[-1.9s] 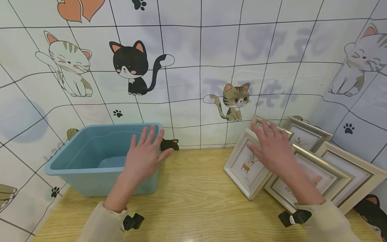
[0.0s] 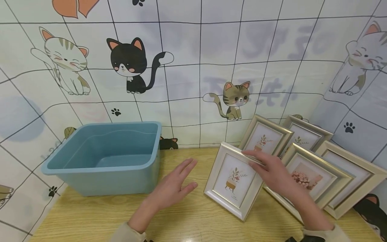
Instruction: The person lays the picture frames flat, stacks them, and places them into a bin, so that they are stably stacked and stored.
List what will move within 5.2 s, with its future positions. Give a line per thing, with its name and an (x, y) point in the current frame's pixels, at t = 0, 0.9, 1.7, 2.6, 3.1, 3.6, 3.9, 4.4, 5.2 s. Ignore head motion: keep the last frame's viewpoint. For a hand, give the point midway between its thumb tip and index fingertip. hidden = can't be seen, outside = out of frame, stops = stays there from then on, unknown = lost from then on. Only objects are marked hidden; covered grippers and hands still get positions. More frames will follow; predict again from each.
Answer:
white picture frame with plant print: (235, 181) (215, 196) (212, 197) (212, 197) (210, 202) (206, 209) (207, 211) stops
left hand: (199, 172) (203, 172) (199, 173) (191, 189) (185, 190) (184, 190) (187, 190) stops
right hand: (249, 158) (234, 170) (235, 169) (238, 172) (239, 184) (237, 206) (238, 210) (238, 215) (238, 217)

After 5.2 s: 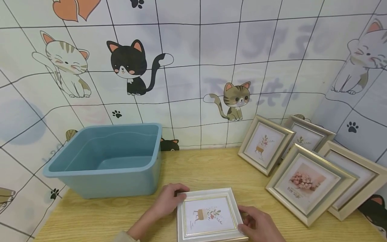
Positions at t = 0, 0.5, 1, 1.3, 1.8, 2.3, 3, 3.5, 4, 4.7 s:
gold picture frame with pink roses print: (308, 184) (308, 184) (308, 184) (308, 184) (308, 184) (308, 184) (308, 183) (287, 180) (235, 194) (213, 203)
left hand: (190, 193) (190, 193) (190, 193) (190, 193) (190, 193) (190, 193) (190, 193) (192, 181) (206, 175) (205, 172)
right hand: (240, 219) (240, 219) (249, 208) (279, 184) (336, 154) (333, 161) (330, 161) (318, 160) (266, 169) (243, 177)

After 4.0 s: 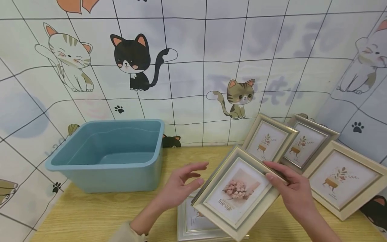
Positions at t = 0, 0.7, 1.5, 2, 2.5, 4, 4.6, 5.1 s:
gold picture frame with pink roses print: (238, 192) (216, 200) (226, 196) (226, 191) (217, 194) (210, 207) stops
left hand: (208, 173) (208, 170) (206, 181) (199, 180) (191, 175) (188, 182) (188, 185) (187, 187)
right hand: (269, 168) (245, 175) (256, 173) (257, 172) (251, 185) (242, 211) stops

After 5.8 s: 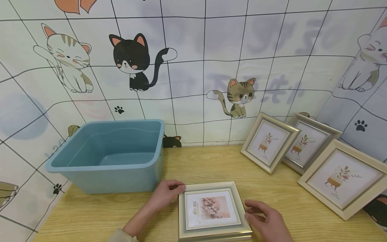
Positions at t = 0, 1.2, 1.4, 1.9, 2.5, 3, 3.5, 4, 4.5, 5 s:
gold picture frame with plant print: (268, 143) (268, 143) (267, 142) (266, 146) (263, 154) (238, 171) (220, 186) (222, 187) (225, 183) (227, 177)
left hand: (188, 187) (189, 185) (190, 184) (190, 185) (193, 165) (211, 158) (213, 159) (212, 161) (210, 166) (203, 167)
right hand: (248, 208) (283, 121) (284, 123) (287, 127) (292, 133) (264, 145) (245, 157) (249, 157) (254, 157) (259, 157)

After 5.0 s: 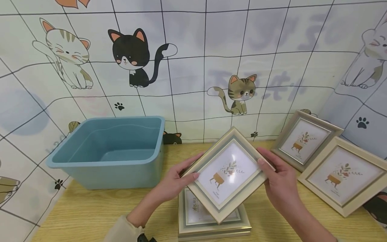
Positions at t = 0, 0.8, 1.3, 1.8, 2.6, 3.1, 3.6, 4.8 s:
gold picture frame with plant print: (227, 174) (210, 182) (209, 192) (209, 196) (211, 201) stops
left hand: (203, 164) (190, 164) (191, 171) (193, 175) (195, 179) stops
right hand: (260, 154) (244, 178) (244, 194) (244, 199) (245, 205) (245, 203) (266, 192) unknown

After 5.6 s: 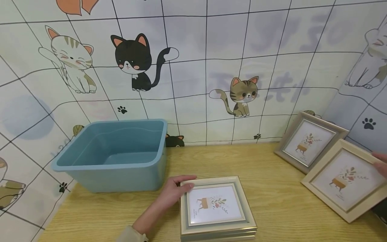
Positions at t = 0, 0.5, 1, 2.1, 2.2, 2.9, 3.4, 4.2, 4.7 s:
cream wooden picture frame with plant print: (343, 179) (340, 179) (307, 169) (226, 197) (226, 197) (235, 187) (234, 178) (220, 188) (216, 195)
left hand: (197, 181) (193, 174) (199, 167) (218, 167) (218, 168) (214, 176) (205, 170) (195, 167) (191, 174)

